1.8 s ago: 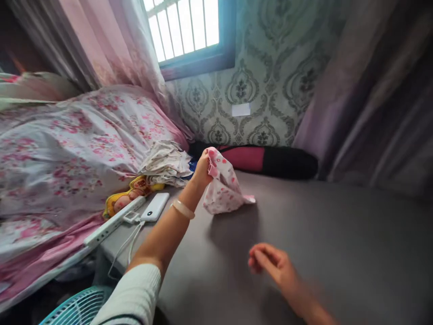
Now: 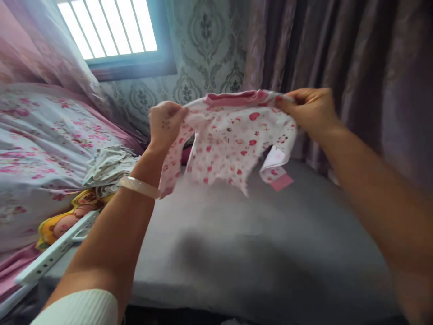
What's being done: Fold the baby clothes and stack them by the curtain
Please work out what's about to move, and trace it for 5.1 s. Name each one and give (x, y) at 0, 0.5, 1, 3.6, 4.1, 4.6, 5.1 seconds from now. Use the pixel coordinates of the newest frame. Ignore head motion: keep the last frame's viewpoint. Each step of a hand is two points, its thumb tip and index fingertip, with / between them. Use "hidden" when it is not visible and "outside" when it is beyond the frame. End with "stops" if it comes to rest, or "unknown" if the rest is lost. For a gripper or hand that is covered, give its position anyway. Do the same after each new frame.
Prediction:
pink patterned baby shirt: (227, 142) (227, 158) (245, 167) (228, 224) stops
right hand: (266, 111)/(269, 114) (267, 110)/(274, 113) (298, 108)/(292, 112) unknown

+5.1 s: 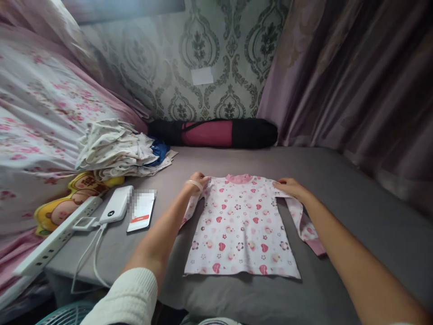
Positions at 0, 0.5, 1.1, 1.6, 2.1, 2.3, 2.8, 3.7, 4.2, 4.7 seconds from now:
pink patterned baby shirt: (239, 223) (239, 214) (238, 203) stops
left hand: (210, 178)/(206, 180) (211, 167)/(210, 172) (196, 186)/(189, 192) (169, 184)/(168, 184) (177, 172)/(174, 165) (211, 181)/(210, 174) (232, 199)/(231, 188) (199, 219)/(194, 212) (218, 194)/(216, 191) (240, 180)/(233, 172)
right hand: (273, 184)/(275, 185) (272, 176)/(272, 176) (304, 200)/(308, 206) unknown

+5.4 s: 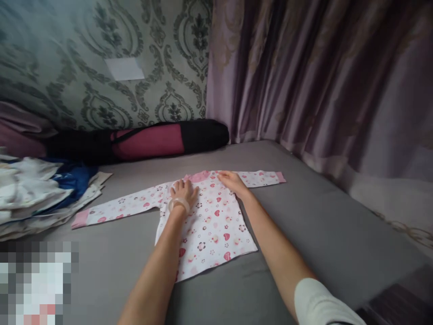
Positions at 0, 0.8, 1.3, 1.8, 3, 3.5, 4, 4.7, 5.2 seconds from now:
left hand: (197, 187)/(191, 181) (220, 168)/(221, 171) (233, 183)/(232, 176) (238, 185)/(232, 174) (241, 186)/(233, 173) (191, 181)/(192, 184) (177, 181)/(188, 185) (191, 187)/(193, 182) (180, 185)/(181, 181)
right hand: (219, 177)/(217, 173) (280, 178)/(284, 178) unknown

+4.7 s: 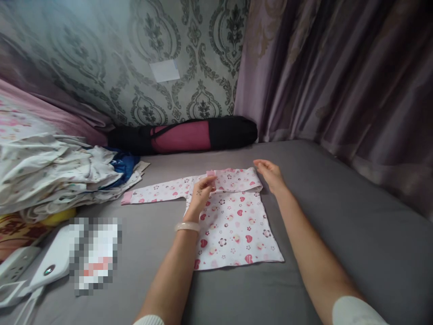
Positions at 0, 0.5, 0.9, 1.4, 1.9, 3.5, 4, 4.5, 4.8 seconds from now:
pink patterned baby shirt: (228, 217) (228, 218) (228, 217) (228, 217) (231, 216) hidden (220, 215) stops
left hand: (214, 184)/(216, 178) (204, 181)/(205, 177) (204, 184)/(204, 181) (203, 187)/(204, 183) (201, 186)/(203, 183) unknown
right hand: (257, 164)/(253, 162) (250, 174)/(245, 166) (230, 189)/(228, 180) (231, 187)/(237, 177) (243, 182)/(249, 173) (188, 191)/(192, 182) (183, 189)/(189, 180) unknown

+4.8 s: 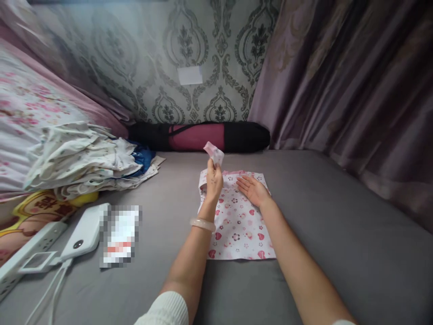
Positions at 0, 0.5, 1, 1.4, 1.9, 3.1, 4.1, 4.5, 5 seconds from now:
left hand: (219, 164)/(219, 157) (216, 171)/(217, 167) (209, 185)/(212, 174) (210, 185)/(215, 178) (231, 182)/(232, 176) (217, 176)/(210, 171) (212, 221)/(213, 208) (225, 244)/(226, 223) (195, 239)/(191, 225)
right hand: (250, 174)/(239, 174) (260, 169)/(243, 171) (254, 178)/(256, 174) (259, 180)/(258, 178) (234, 190)/(232, 179) (251, 175)/(253, 171) (261, 213)/(259, 201) (254, 231)/(250, 214) (284, 236)/(278, 225)

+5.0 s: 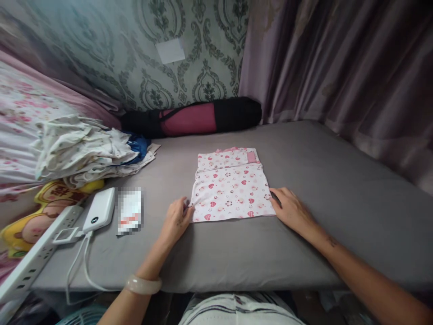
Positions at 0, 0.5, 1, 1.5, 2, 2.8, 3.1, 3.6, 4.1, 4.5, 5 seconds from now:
pink patterned baby shirt: (229, 184) (230, 184) (229, 185) (230, 181) (228, 173) stops
left hand: (192, 208)/(189, 198) (195, 216)/(195, 200) (182, 215)/(191, 208) (189, 190)/(190, 196) (192, 167)/(196, 168) (196, 161)/(197, 162) (197, 162)/(195, 163) (203, 162)/(201, 159) (221, 170)/(220, 161) (221, 169)/(219, 161) (217, 167)/(209, 161)
right hand: (272, 198)/(268, 191) (275, 212)/(267, 199) (284, 205)/(275, 206) (274, 184)/(269, 185) (261, 161)/(260, 161) (256, 155)/(257, 157) (257, 157)/(259, 158) (252, 154)/(251, 153) (223, 171)/(220, 162) (224, 169)/(223, 161) (232, 167)/(237, 157)

